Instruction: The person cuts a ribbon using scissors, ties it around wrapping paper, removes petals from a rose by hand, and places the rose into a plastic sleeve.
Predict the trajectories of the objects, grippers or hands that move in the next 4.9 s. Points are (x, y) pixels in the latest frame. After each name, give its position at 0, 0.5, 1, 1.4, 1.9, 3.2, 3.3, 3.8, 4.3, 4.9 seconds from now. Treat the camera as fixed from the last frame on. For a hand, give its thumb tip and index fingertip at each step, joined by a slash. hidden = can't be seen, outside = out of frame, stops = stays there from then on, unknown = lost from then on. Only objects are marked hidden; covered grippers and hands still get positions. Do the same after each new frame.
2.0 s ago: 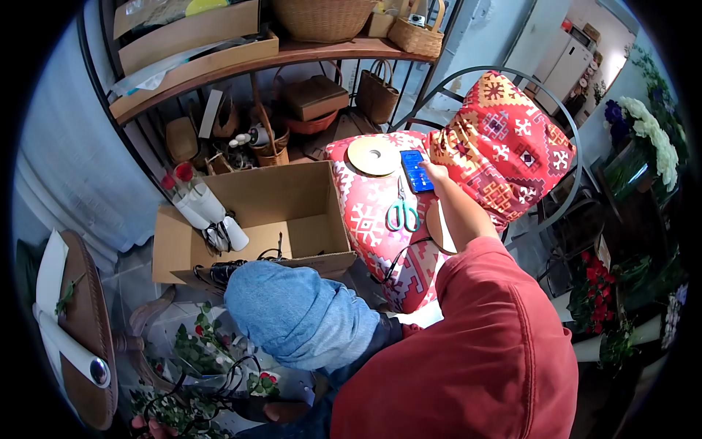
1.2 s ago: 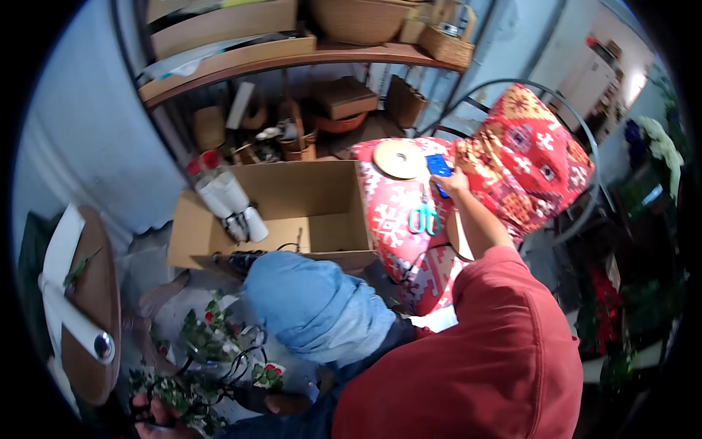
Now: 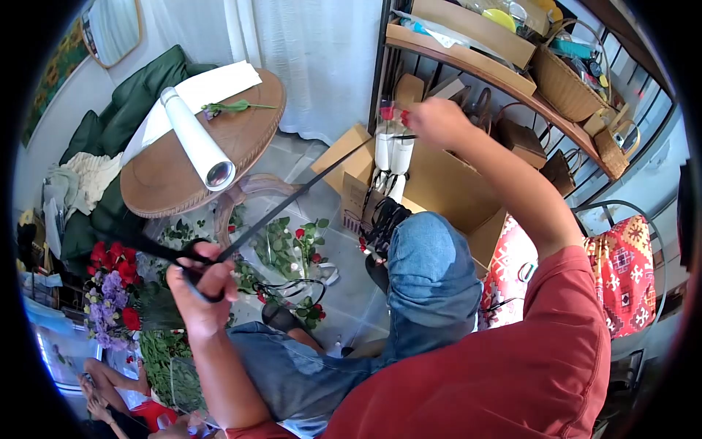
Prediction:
black scissors: (175, 257) (123, 282) (145, 263) (224, 223) (239, 234) (232, 267) (231, 264) (227, 237) (269, 248) (287, 245)
black printed ribbon: (302, 190) (330, 205) (305, 266) (269, 238) (282, 256) (271, 267) (272, 265) (296, 268) (312, 173) (298, 201)
left hand: (222, 265)/(210, 248) (108, 286)/(104, 272) (197, 260)/(183, 247) (267, 240)/(260, 228) (265, 251)/(251, 231) (281, 280)/(264, 240) (280, 278)/(261, 237) (278, 264)/(253, 219) (280, 284)/(273, 265) (288, 284)/(284, 275)
right hand: (414, 126)/(422, 126) (482, 168)/(483, 166) (481, 144)/(484, 143) (282, 247)/(276, 230) (321, 256)/(305, 263) (290, 267)/(285, 267) (295, 267)/(289, 262) (304, 279)/(286, 275) (318, 191)/(301, 159) (314, 231)/(288, 188)

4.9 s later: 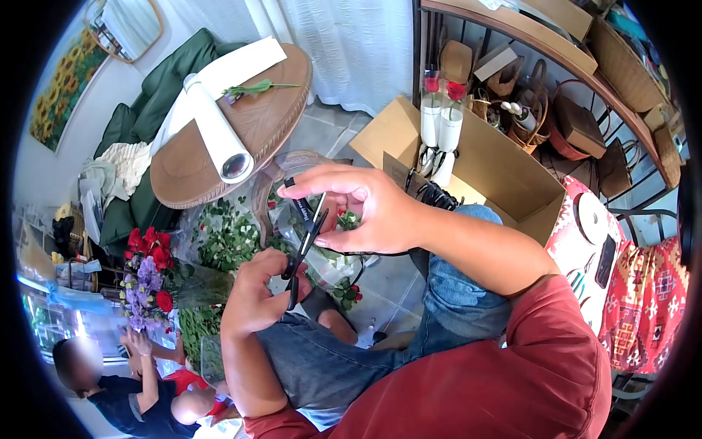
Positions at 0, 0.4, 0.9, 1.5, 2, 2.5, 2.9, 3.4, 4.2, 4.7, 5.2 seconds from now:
black scissors: (304, 247) (280, 265) (210, 242) (194, 255) (223, 237) (140, 268) (157, 275) (186, 253) (169, 262) (207, 254) (187, 263)
black printed ribbon: (303, 209) (300, 208) (282, 222) (276, 243) (277, 236) (319, 134) (339, 147) (341, 243) (345, 230) (340, 241) (288, 232)
left hand: (302, 288)/(299, 278) (299, 285)/(294, 273) (265, 249)/(254, 231) (245, 254)/(238, 247) (269, 254)/(263, 240) (168, 264)/(163, 250) (147, 271)/(143, 256) (202, 249)/(199, 242) (184, 253)/(180, 245) (235, 259)/(230, 249) (235, 258)/(225, 251)
right hand: (325, 241)/(288, 197) (327, 247)/(287, 196) (340, 232)/(304, 223) (396, 95)/(371, 70) (289, 226)/(308, 233) (614, 28)/(617, 33) (649, 82)/(654, 89) (608, 33)/(609, 37) (597, 36)/(599, 36) (500, 174)/(505, 168) (314, 242)/(322, 230)

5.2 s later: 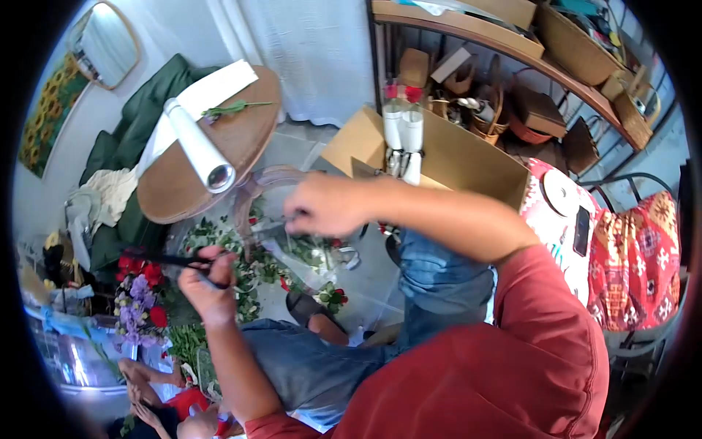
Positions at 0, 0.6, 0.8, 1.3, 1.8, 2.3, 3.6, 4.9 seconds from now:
black scissors: (181, 261) (216, 222) (181, 231) (317, 235) (393, 151) (270, 75) (561, 252) (557, 241)
black printed ribbon: (269, 226) (315, 188) (337, 224) hidden hidden hidden hidden (386, 171)
left hand: (224, 254)/(214, 249) (233, 239)/(230, 241) (203, 239)/(205, 245) (331, 257)/(324, 249) (342, 242)/(341, 216) (283, 222)/(284, 208) (297, 204)/(288, 207) (276, 216)/(260, 218)
right hand: (291, 231)/(298, 222) (430, 127)/(430, 124) (440, 157)/(436, 151) (352, 256)/(348, 224) (364, 179)/(352, 187) (271, 86)/(283, 91) (570, 249)/(572, 257) (398, 168)/(397, 163)

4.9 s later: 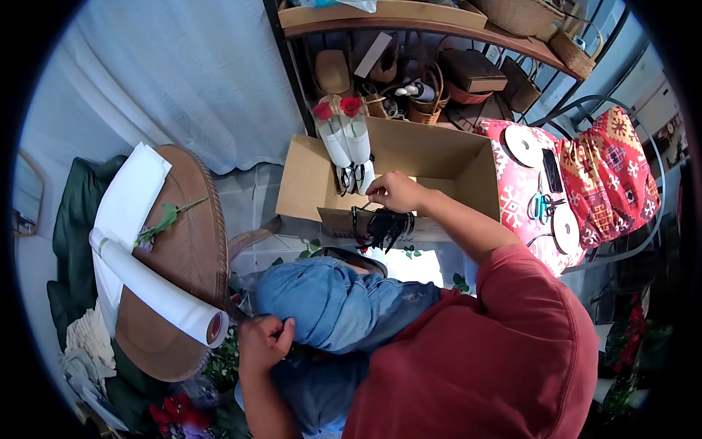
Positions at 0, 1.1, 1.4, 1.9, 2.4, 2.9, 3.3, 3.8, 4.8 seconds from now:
black printed ribbon: (362, 209) (235, 354) (247, 353) (240, 372) (239, 367) hidden hidden hidden (233, 393)
purple flower stem: (162, 224) (162, 224) (162, 224) (162, 227) (173, 188) outside outside (348, 18) (252, 407)
left hand: (291, 323)/(277, 334) (209, 413)/(211, 410) (232, 417)/(237, 419) (235, 398)/(236, 400) (252, 372)/(254, 372) (252, 354)/(251, 355) (254, 355)/(252, 355) (255, 353)/(251, 352) (264, 420)/(265, 421)
right hand: (374, 201)/(369, 194) (282, 299)/(284, 284) (277, 262)/(286, 256) (179, 223)/(172, 208) (203, 173)/(197, 164) outside outside (326, 73)/(327, 68) (264, 390)/(248, 390)

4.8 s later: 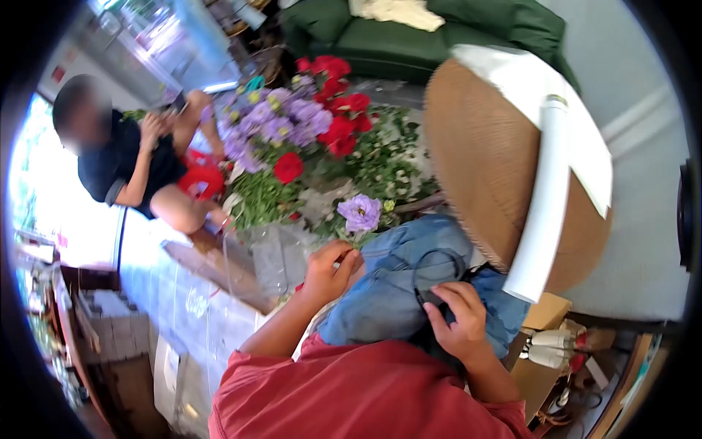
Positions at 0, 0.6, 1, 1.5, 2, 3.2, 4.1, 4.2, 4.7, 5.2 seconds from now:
black printed ribbon: (430, 263) (408, 280) (407, 276) (430, 286) (432, 267) (560, 265) (561, 217) (556, 226) (569, 207) (565, 211)
purple flower stem: (356, 225) (205, 315) (223, 292) hidden hidden hidden hidden hidden hidden hidden
white paper roll: (546, 200) (546, 200) (546, 200) (546, 200) (546, 200) (546, 200) (563, 212) (561, 219) (571, 226) (571, 226)
left hand: (354, 254)/(352, 254) (226, 323)/(230, 323) (246, 305)/(245, 305) (418, 302)/(426, 285) (421, 317)/(431, 312) (494, 227)/(500, 227) (535, 174)/(531, 175) (530, 185)/(525, 185) (491, 135)/(493, 131) (477, 156)/(472, 150)
right hand: (431, 305)/(437, 290) (421, 299)/(422, 284) (431, 307)/(431, 296) (500, 324)/(513, 316) (438, 324)/(446, 311) (565, 271)/(567, 260) (562, 195)/(554, 193) (556, 210)/(551, 207) (589, 225)/(588, 215) (599, 247)/(595, 234)

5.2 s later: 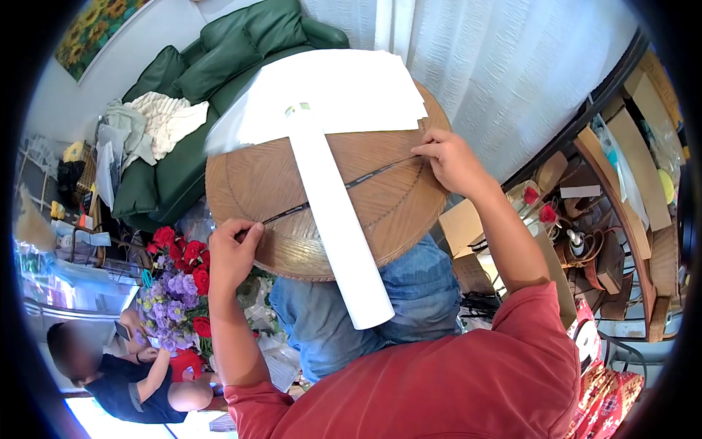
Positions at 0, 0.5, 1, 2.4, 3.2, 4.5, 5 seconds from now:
black printed ribbon: (356, 181) (366, 187) (373, 192) (330, 319) (328, 312) (416, 260) (305, 333)
left hand: (257, 230)/(253, 228) (284, 219)/(282, 215) (278, 210)/(275, 195) (325, 310)/(325, 307) (312, 319)/(305, 320) (352, 314)/(357, 305) (301, 304)/(303, 308)
right hand: (434, 152)/(418, 150) (474, 143)/(464, 136) (485, 133)/(482, 120) (383, 282)/(385, 276) (394, 289)/(395, 283) (379, 315)/(369, 313) (399, 278)/(402, 282)

